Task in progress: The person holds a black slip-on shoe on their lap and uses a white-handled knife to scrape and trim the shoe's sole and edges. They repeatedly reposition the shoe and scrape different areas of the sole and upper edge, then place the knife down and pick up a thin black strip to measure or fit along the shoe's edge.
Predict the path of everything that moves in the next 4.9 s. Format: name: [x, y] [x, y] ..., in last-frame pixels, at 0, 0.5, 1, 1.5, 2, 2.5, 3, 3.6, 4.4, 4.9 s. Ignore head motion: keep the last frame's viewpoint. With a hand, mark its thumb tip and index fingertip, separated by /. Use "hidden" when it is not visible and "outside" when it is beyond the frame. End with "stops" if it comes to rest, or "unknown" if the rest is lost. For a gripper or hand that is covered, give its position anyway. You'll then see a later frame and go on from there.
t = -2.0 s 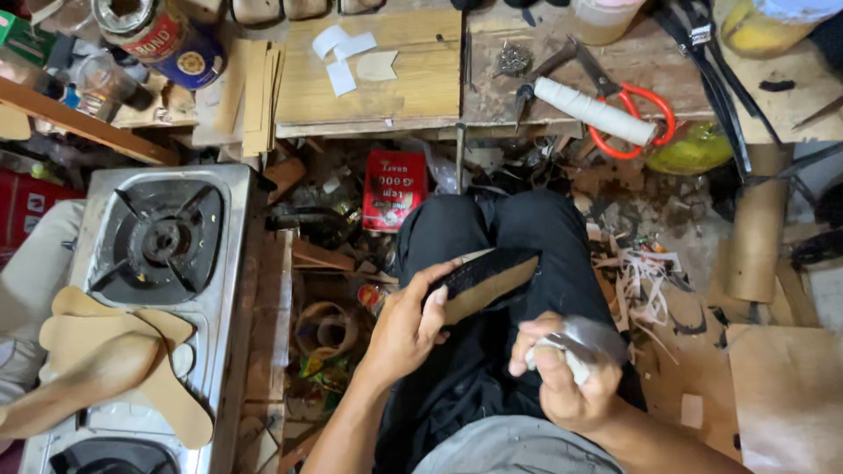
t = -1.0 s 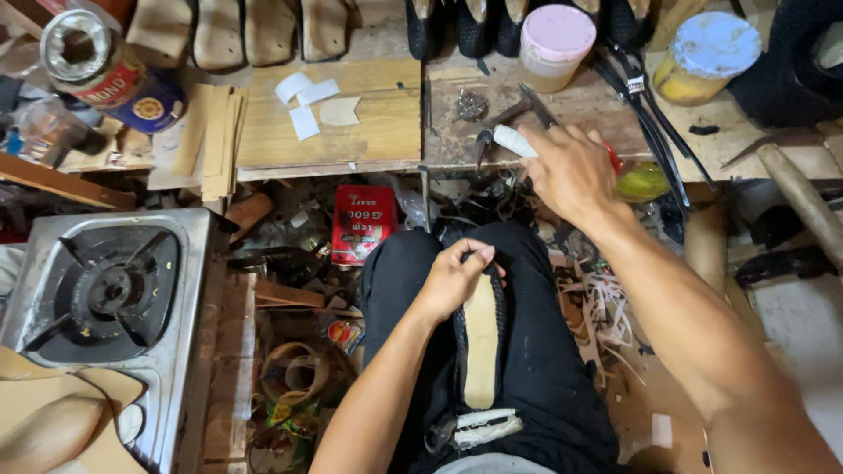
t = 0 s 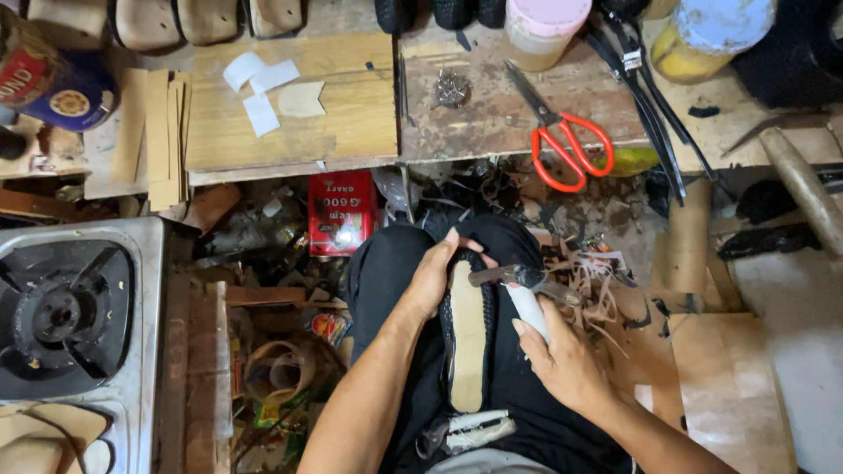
black woven slip-on shoe on a last: [468, 334] [468, 331] [468, 331] [468, 332] [467, 328] [471, 337] [476, 377] [457, 364] [480, 330] [447, 370]
hammer with white-wrapped handle: [527, 305] [518, 280] [527, 279] [579, 241] [585, 276] [556, 301] [571, 327] [499, 134] [508, 160] [508, 160]
left hand: [461, 221]/[488, 242] [451, 210]/[488, 238] [444, 209]/[491, 239] [433, 213]/[483, 223] [436, 208]/[479, 211] [443, 236]/[488, 258] [441, 302]/[484, 321] [409, 296]/[452, 301] [383, 254]/[428, 225] [373, 281]/[421, 259]
right hand: [520, 325]/[530, 294] [537, 317]/[541, 279] [537, 311]/[540, 288] [567, 279]/[557, 257] [541, 303]/[555, 251] [563, 334]/[564, 323] [580, 358]/[571, 330] [502, 166]/[501, 117] [534, 377]/[513, 343] outside/[522, 442]

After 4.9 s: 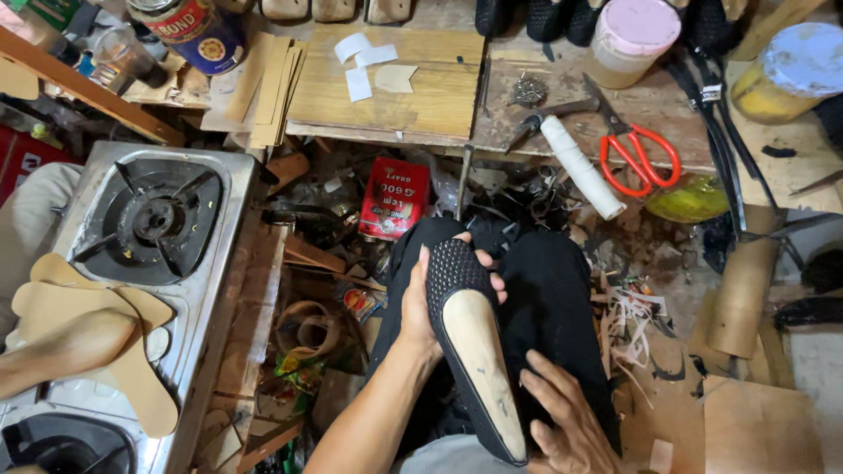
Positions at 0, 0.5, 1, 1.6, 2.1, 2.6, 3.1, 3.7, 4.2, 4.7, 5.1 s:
black woven slip-on shoe on a last: [474, 345] [505, 358] [494, 334] [501, 341] [467, 333] [471, 365] [475, 371] [470, 369] [458, 366] [423, 350] [445, 357]
pincers with white-wrapped handles: [486, 398] [486, 398] [486, 398] [486, 398] [486, 398] [486, 398] [486, 398] [486, 398] [486, 398] [508, 358] [587, 349]
left hand: [425, 248]/[472, 239] [364, 355]/[374, 338] [340, 458]/[337, 446] [350, 453]/[338, 428] [448, 390]/[437, 296] [472, 387]/[475, 300] [485, 380]/[491, 298] [482, 371]/[483, 294] [465, 353]/[457, 290] [421, 311]/[408, 262] [442, 321]/[435, 272]
right hand: [503, 460]/[537, 417] [499, 397]/[539, 348] [479, 378]/[520, 288] [501, 371]/[516, 286] [467, 369]/[469, 275] [472, 380]/[495, 305] [512, 331]/[512, 323] [491, 355]/[493, 315] [487, 355]/[488, 312] [510, 367]/[515, 345] [599, 351]/[576, 310]

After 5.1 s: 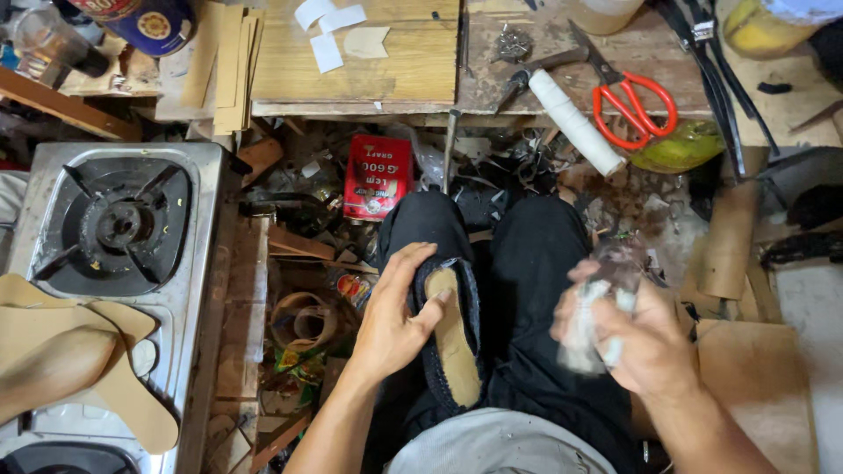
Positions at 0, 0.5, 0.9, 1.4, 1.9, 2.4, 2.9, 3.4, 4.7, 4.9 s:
black woven slip-on shoe on a last: [450, 334] [474, 338] [486, 337] [446, 338] [437, 338] [456, 335] [472, 344] [473, 349] [499, 274] [489, 258]
pincers with white-wrapped handles: [599, 309] [524, 317] [531, 307] [518, 267] [547, 41] [509, 335] [503, 334] [503, 341] [590, 319] [573, 329]
left hand: [444, 297]/[431, 247] [478, 311]/[465, 253] [489, 313]/[482, 254] [439, 296]/[430, 250] [427, 296]/[409, 247] [449, 305]/[435, 254] [472, 324]/[466, 266] [468, 321]/[474, 277] [501, 293]/[528, 220] [460, 288]/[459, 238]
right hand: [609, 310]/[581, 271] [544, 345]/[522, 292] [577, 325]/[536, 266] [530, 272]/[522, 228] [571, 52]/[565, 6] [518, 338]/[499, 339] [503, 341]/[489, 324] [500, 348]/[504, 339] [576, 317]/[560, 304] [559, 327]/[544, 316]

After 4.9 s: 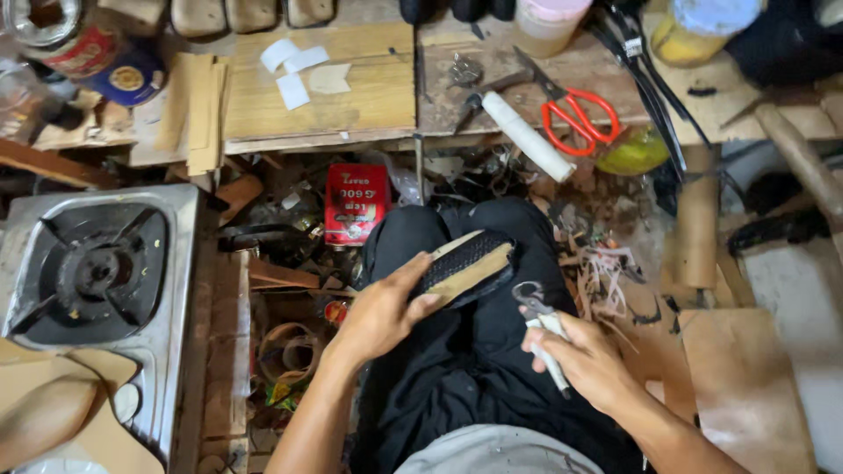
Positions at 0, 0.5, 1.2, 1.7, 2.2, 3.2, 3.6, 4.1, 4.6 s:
black woven slip-on shoe on a last: [461, 271] [463, 278] [483, 264] [487, 267] [485, 268] [503, 242] [467, 256] [470, 249] [473, 251]
pincers with white-wrapped handles: [544, 332] [497, 314] [510, 297] [515, 306] [529, 286] [547, 298] [510, 321] [486, 304] [481, 306]
left hand: [436, 303]/[430, 255] [434, 324]/[431, 284] [477, 286]/[476, 253] [478, 287]/[483, 251] [481, 270]/[479, 240] [513, 244]/[522, 205] [434, 301]/[436, 257] [436, 298]/[444, 259] [435, 306]/[447, 260]
right hand: [536, 332]/[521, 323] [498, 324]/[485, 303] [517, 311]/[512, 285] [519, 309]/[503, 303] [531, 300]/[528, 281] [538, 300]/[531, 303] [504, 328]/[503, 333] [488, 316]/[484, 285] [488, 318]/[489, 295]

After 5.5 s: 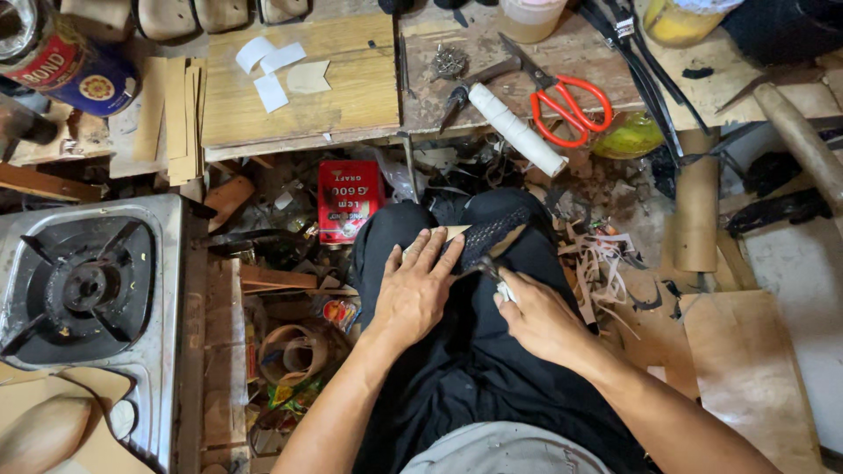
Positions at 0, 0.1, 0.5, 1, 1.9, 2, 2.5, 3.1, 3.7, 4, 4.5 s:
black woven slip-on shoe on a last: [474, 244] [472, 245] [471, 243] [474, 234] [455, 237] [459, 238] [445, 270] [483, 321] [489, 318] [491, 321] [494, 324]
pincers with white-wrapped handles: [502, 286] [500, 284] [522, 281] [504, 261] [510, 261] [540, 260] [546, 276] [518, 295] [529, 291] [523, 291] [534, 294]
left hand: [447, 280]/[457, 238] [442, 278]/[454, 235] [442, 271]/[452, 223] [445, 266]/[452, 218] [405, 271]/[404, 245] [406, 271]/[405, 244] [411, 310]/[387, 255] [485, 303]/[463, 235] [489, 290]/[480, 231] [494, 294]/[494, 231] [500, 285]/[494, 234]
right hand: [504, 300]/[497, 278] [503, 289]/[499, 262] [499, 280]/[506, 264] [498, 269]/[508, 271] [504, 271]/[505, 269] [518, 262]/[514, 255] [532, 278]/[534, 294] [534, 316]/[511, 270] [540, 311]/[520, 262] [542, 312]/[522, 263] [543, 317]/[527, 272]

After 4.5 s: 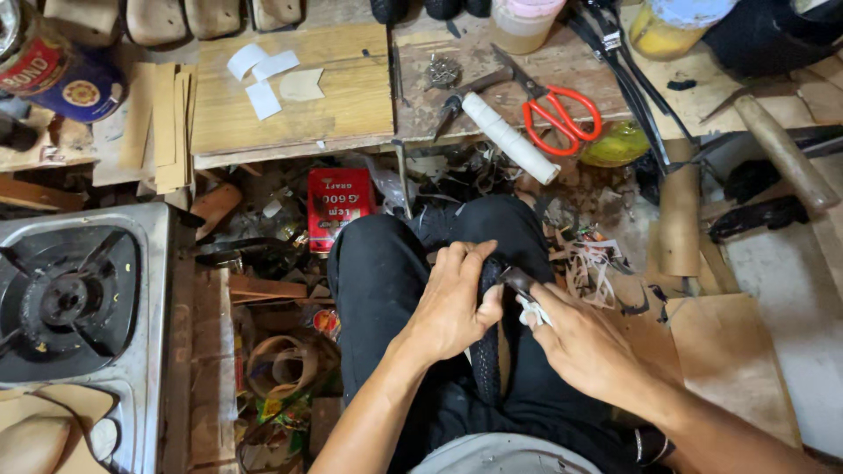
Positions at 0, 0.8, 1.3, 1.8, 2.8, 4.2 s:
black woven slip-on shoe on a last: [490, 332] [492, 336] [484, 340] [478, 342] [467, 338] [426, 293]
pincers with white-wrapped handles: [528, 302] [532, 309] [505, 322] [490, 318] [483, 334] [451, 333]
left hand: [495, 293]/[488, 241] [500, 294]/[498, 256] [465, 302]/[476, 269] [455, 314]/[470, 274] [423, 260]/[443, 269] [415, 312]/[413, 280]
right hand: [538, 324]/[521, 279] [541, 336]/[531, 290] [510, 340]/[503, 293] [497, 332]/[504, 322] [491, 344]/[500, 339] [451, 347]/[442, 308]

